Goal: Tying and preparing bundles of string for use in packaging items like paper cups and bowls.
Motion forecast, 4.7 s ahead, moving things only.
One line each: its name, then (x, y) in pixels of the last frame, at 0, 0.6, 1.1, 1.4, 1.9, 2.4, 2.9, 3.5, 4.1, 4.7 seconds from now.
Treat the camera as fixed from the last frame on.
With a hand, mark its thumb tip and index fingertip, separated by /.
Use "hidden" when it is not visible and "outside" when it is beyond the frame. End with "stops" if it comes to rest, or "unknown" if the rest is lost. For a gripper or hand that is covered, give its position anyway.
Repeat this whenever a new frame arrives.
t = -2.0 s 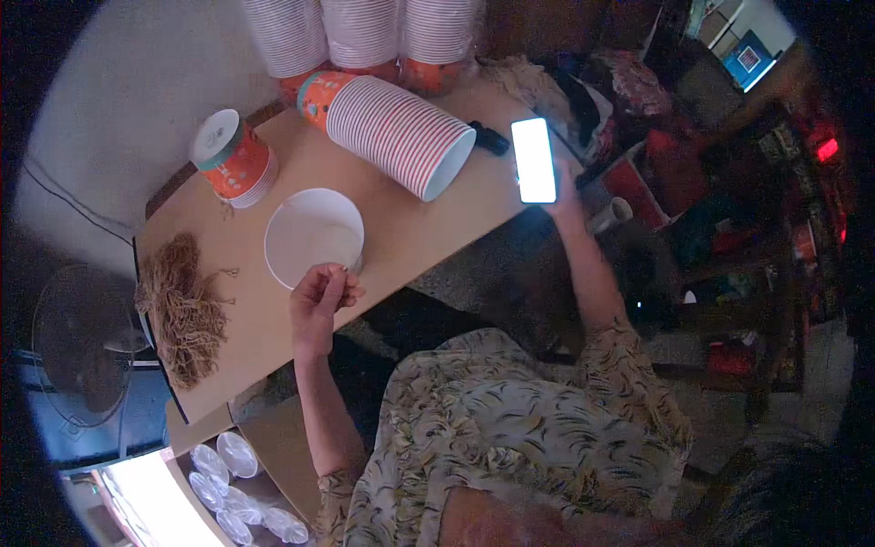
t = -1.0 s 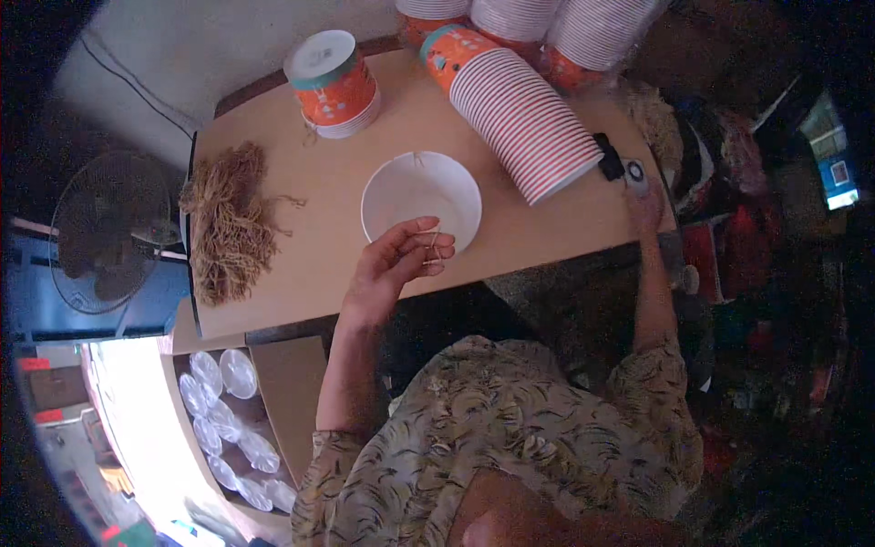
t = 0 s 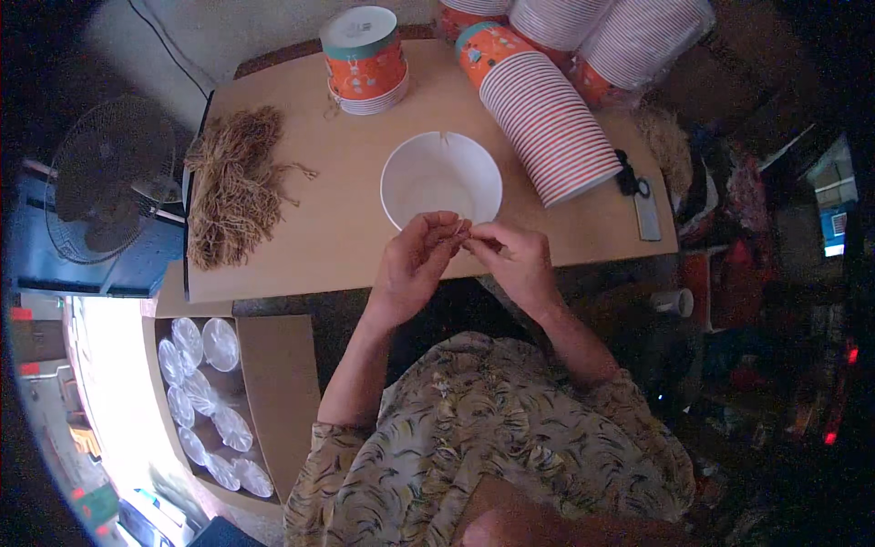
orange paper bucket with white inside: (442, 181) (445, 178) (426, 182) (428, 187) (437, 186) (432, 183) (439, 187) (439, 191) (450, 197) (454, 194)
piece of jute string: (465, 234) (463, 229) (444, 220) (437, 221) (437, 206) (431, 197) (428, 203) (432, 208) (432, 206) (439, 218)
left hand: (450, 241)/(453, 219) (450, 233)/(454, 231) (428, 215)/(447, 220) (415, 218)/(431, 231) (417, 214)/(427, 227) (421, 216)/(422, 209) (424, 215)/(420, 201) (423, 220)/(422, 214) (417, 215)/(418, 210) (426, 220)/(432, 217)
right hand: (469, 246)/(474, 232) (472, 223)/(473, 213) (459, 194)/(461, 199) (450, 201)/(451, 206) (450, 191)/(452, 197) (440, 190)/(440, 197) (435, 200)/(437, 206) (438, 208)/(442, 216) (465, 221)/(458, 205) (449, 229)/(453, 220)

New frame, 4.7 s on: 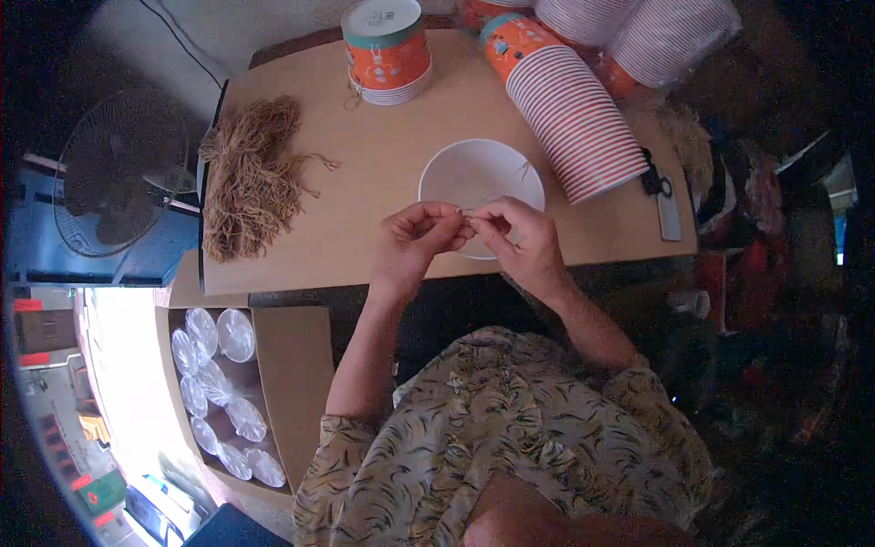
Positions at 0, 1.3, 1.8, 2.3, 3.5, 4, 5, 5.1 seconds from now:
right hand: (477, 226)/(481, 217) (480, 199)/(474, 205) (480, 219)/(476, 220) (478, 217)/(478, 219) (485, 205)/(480, 212) (482, 208)/(479, 211) (481, 200)/(478, 204) (483, 195)/(480, 198)

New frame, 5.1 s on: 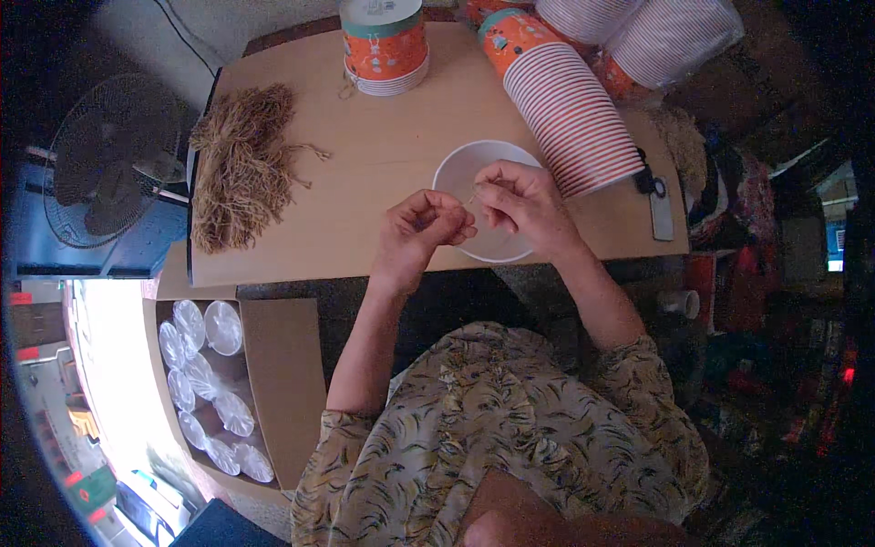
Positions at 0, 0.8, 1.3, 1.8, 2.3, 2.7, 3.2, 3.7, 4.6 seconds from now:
orange paper bucket with white inside: (487, 196) (488, 198) (488, 185) (490, 80) (494, 10) outside (385, 37) stops
piece of jute string: (473, 200) (474, 195) (519, 147) (415, 118) (414, 48) (341, 37) (352, 73) hidden hidden
left hand: (456, 210)/(459, 210) (458, 211)/(458, 210) (463, 237)/(460, 224) (397, 124)/(405, 121) (383, 47)/(388, 45) (317, 31)/(316, 31) (336, 69)/(336, 71) (440, 155)/(436, 159) (541, 188)/(539, 183)
right hand: (480, 189)/(476, 192) (488, 199)/(487, 195) (522, 149)/(522, 154) (538, 132)/(561, 22) (536, 28)/outside outside (359, 28)/outside (393, 78)/(396, 50) (608, 166)/(614, 166)

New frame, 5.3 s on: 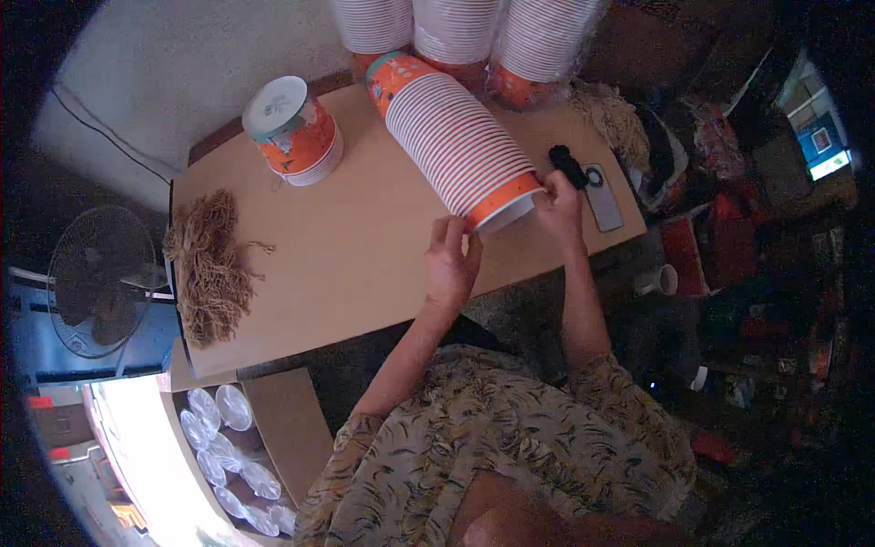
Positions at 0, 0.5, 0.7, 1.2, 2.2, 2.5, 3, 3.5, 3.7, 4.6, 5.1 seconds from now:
orange paper bucket with white inside: (503, 204) (539, 285) (424, 256) (380, 266) (338, 220) stops
piece of jute string: hidden hidden hidden hidden (255, 281) (253, 287) (271, 301) (361, 329) (376, 322) (363, 298) (399, 239)
left hand: (471, 233)/(467, 227) (482, 280)/(473, 248) (370, 271)/(362, 249) (329, 277)/(337, 269) (275, 285)/(274, 282) (268, 282)/(270, 285) (287, 305)/(289, 307) (391, 349)/(383, 339) (387, 339)/(383, 339) (379, 317)/(380, 314) (341, 284)/(336, 273)
right hand: (534, 190)/(544, 185) (586, 254)/(597, 237) (473, 326)/(478, 217) (390, 320)/(399, 225) (402, 305)/(400, 296) (400, 306)/(399, 300) (398, 307)/(396, 301) (372, 323)/(362, 317) (390, 328)/(389, 321) (407, 307)/(404, 305) (413, 231)/(412, 230)

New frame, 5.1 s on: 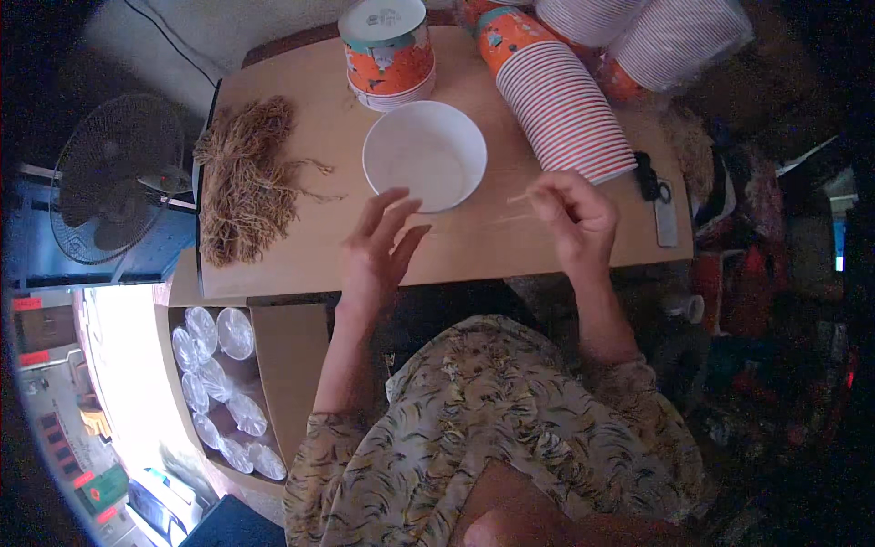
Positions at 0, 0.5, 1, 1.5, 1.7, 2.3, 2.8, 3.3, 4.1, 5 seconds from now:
orange paper bucket with white inside: (424, 156) (420, 189) (423, 195) (424, 195) (426, 195) (425, 196) (424, 195) (412, 159) (412, 159) (428, 202)
piece of jute string: (522, 197) (448, 221) (446, 237) (448, 235) (449, 234) (450, 234) (450, 233) (444, 210) (453, 213) (448, 241)
left hand: (418, 226)/(416, 213) (416, 260)/(424, 244) (421, 267)/(429, 248) (421, 269)/(430, 249) (423, 265)/(432, 250) (423, 263)/(430, 251) (423, 262)/(430, 250) (419, 230)/(403, 208) (437, 235)/(436, 225) (430, 271)/(435, 258)
right hand: (532, 194)/(528, 191) (457, 218)/(459, 215) (456, 229)/(458, 229) (456, 227)/(458, 227) (458, 228)/(461, 228) (460, 228)/(464, 229) (458, 226)/(463, 227) (458, 199)/(457, 202) (460, 208)/(458, 208) (456, 234)/(461, 239)

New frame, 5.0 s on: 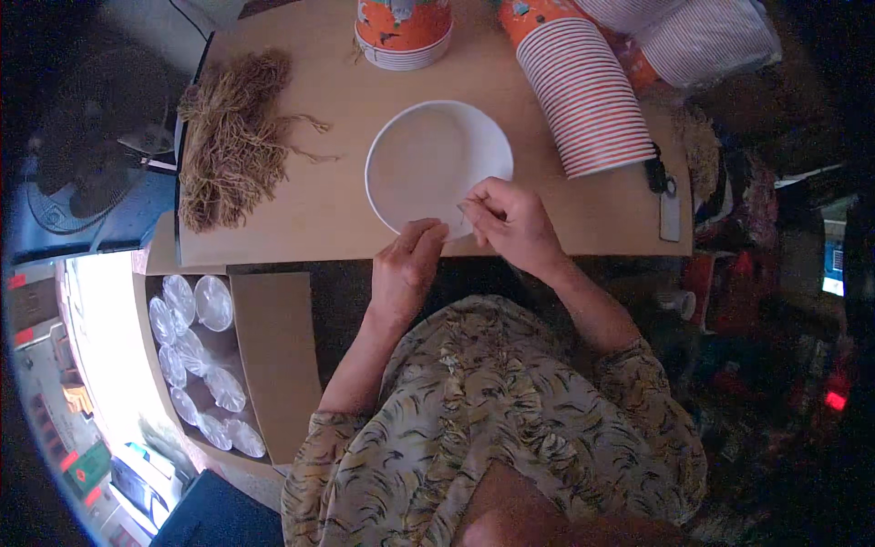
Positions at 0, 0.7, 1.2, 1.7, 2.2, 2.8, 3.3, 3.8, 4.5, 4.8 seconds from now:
orange paper bucket with white inside: (439, 168) (443, 170) (449, 165) (451, 148) (429, 140) (428, 134) (437, 127) stops
piece of jute string: (459, 213) (458, 219) (455, 222) (460, 213) (465, 203) (474, 207) (503, 202) (504, 193) (507, 188) (494, 186)
left hand: (434, 244)/(441, 231) (436, 244)/(442, 233) (435, 243)/(446, 227) (436, 224)/(455, 216) (436, 205)/(450, 194) (419, 202)/(440, 188) (485, 202)/(490, 193) (485, 189)/(477, 208) (484, 189)/(486, 197) (480, 196)/(484, 191)
right hand: (466, 206)/(471, 212) (462, 212)/(467, 216) (464, 216)/(468, 214) (467, 212)/(472, 208) (463, 214)/(458, 203) (481, 238)/(480, 240) (505, 231)/(506, 226) (529, 196)/(526, 174) (528, 187)/(526, 185) (513, 173)/(506, 174)

